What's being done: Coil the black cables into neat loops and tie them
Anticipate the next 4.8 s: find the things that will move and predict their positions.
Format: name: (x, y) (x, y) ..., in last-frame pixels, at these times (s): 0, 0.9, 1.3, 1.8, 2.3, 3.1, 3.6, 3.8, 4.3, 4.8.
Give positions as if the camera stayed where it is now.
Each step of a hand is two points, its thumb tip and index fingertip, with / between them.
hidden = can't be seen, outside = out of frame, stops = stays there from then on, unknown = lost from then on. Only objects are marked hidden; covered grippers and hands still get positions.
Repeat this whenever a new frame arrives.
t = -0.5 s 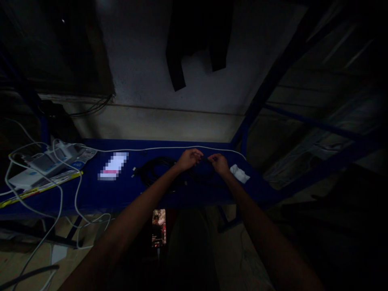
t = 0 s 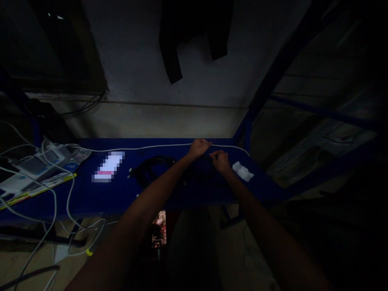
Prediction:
left hand: (210, 143)/(210, 145) (205, 155)/(204, 156) (203, 155)/(204, 155) (206, 158)/(205, 157) (205, 156)/(205, 157) (204, 155)/(204, 155) (207, 152)/(203, 157) (207, 156)/(205, 156) (210, 145)/(209, 148) (170, 119)/(179, 130)
right hand: (210, 153)/(211, 156) (205, 156)/(204, 155) (203, 158)/(205, 156) (206, 156)/(206, 156) (206, 156)/(206, 157) (204, 156)/(205, 157) (205, 154)/(207, 157) (206, 154)/(207, 155) (213, 146)/(214, 148) (170, 128)/(167, 128)

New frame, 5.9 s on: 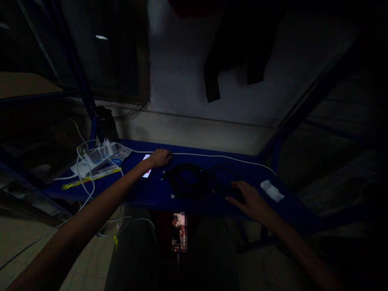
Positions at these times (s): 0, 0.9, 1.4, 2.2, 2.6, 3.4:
thin black coiled cable: (227, 179) (243, 147) (191, 171) (196, 176) (196, 180) (204, 177)
thick black cable bundle: (188, 179) (189, 181) (188, 179) (195, 183) (195, 184) (203, 181)
left hand: (172, 158)/(173, 159) (193, 201)/(196, 185) (191, 200)/(189, 186) (199, 200)/(191, 170) (201, 213)/(198, 185) (198, 199)/(197, 177)
right hand: (227, 197)/(228, 185) (229, 159)/(233, 159) (182, 184)/(185, 181) (198, 195)/(196, 188) (200, 204)/(192, 189) (209, 193)/(209, 178)

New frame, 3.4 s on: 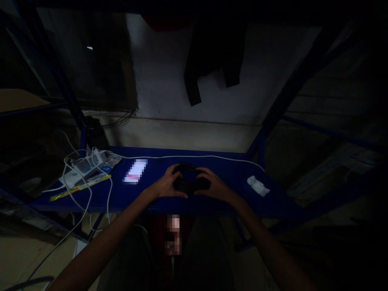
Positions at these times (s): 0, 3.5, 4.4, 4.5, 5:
thin black coiled cable: (189, 177) (204, 171) (209, 170) (209, 170) (217, 159)
thick black cable bundle: (189, 181) (208, 173) stops
left hand: (186, 199)/(184, 178) (163, 192)/(168, 192) (167, 185)/(168, 182) stops
right hand: (197, 193)/(197, 178) (207, 235)/(205, 230) (212, 182)/(214, 182) (214, 181)/(216, 183) (225, 155)/(226, 160)

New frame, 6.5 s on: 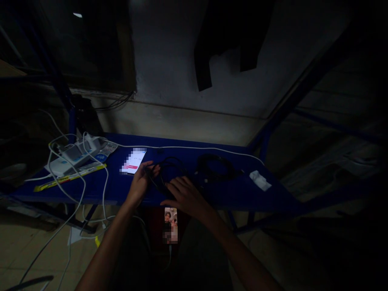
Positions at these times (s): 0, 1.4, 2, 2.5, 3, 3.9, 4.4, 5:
thin black coiled cable: (168, 174) (173, 173) (174, 169) (175, 172) (176, 173) (176, 172) (175, 170) (174, 168)
left hand: (152, 167)/(152, 163) (161, 174)/(162, 165) (160, 169)/(163, 158) (160, 171)/(164, 164) (163, 169)/(165, 164) (173, 161)/(175, 161) (171, 159)/(174, 156) (168, 155)/(171, 155)
right hand: (162, 204)/(163, 187) (188, 172)/(179, 159) (162, 157)/(161, 153) (161, 157)/(157, 155) (160, 158)/(160, 158) (177, 139)/(176, 138) (170, 148)/(170, 148) (169, 149)/(171, 150)

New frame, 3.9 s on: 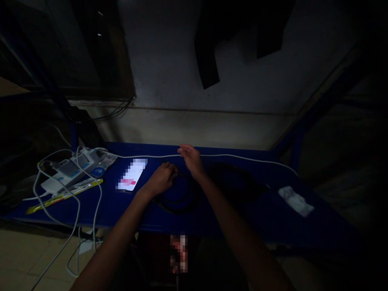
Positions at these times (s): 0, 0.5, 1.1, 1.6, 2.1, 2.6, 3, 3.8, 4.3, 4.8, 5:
left hand: (176, 174)/(179, 173) (173, 171)/(176, 168) (169, 167)/(173, 167) (175, 169)/(173, 165) (176, 172)/(173, 171) (174, 171)/(173, 171) (173, 169)/(173, 171) (170, 162)/(170, 165) stops
right hand: (179, 148)/(179, 146) (171, 159)/(172, 159) (170, 161)/(173, 161) (170, 160)/(172, 163) (172, 160)/(173, 161) (173, 161)/(174, 163) (172, 165)/(173, 165) (171, 164)/(172, 164) (172, 164)/(173, 164) (171, 167)/(171, 166) (171, 167)/(170, 168)

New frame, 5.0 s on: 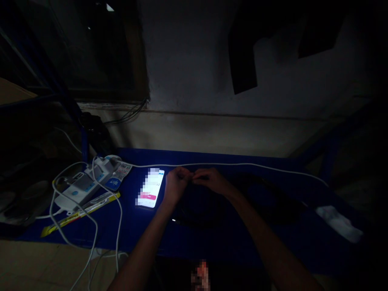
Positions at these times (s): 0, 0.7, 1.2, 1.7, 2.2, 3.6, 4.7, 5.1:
left hand: (192, 173)/(190, 175) (193, 178)/(192, 177) (192, 175)/(190, 177) (195, 179)/(194, 178) (191, 180)/(194, 180) (192, 180)/(193, 180) (178, 173)/(180, 170) (172, 172)/(172, 171)
right hand: (193, 181)/(192, 181) (191, 180)/(194, 174) (191, 183)/(193, 181) (190, 182)/(192, 179) (191, 183)/(195, 177) (190, 182)/(192, 177) (190, 186)/(192, 179) (198, 167)/(197, 170)

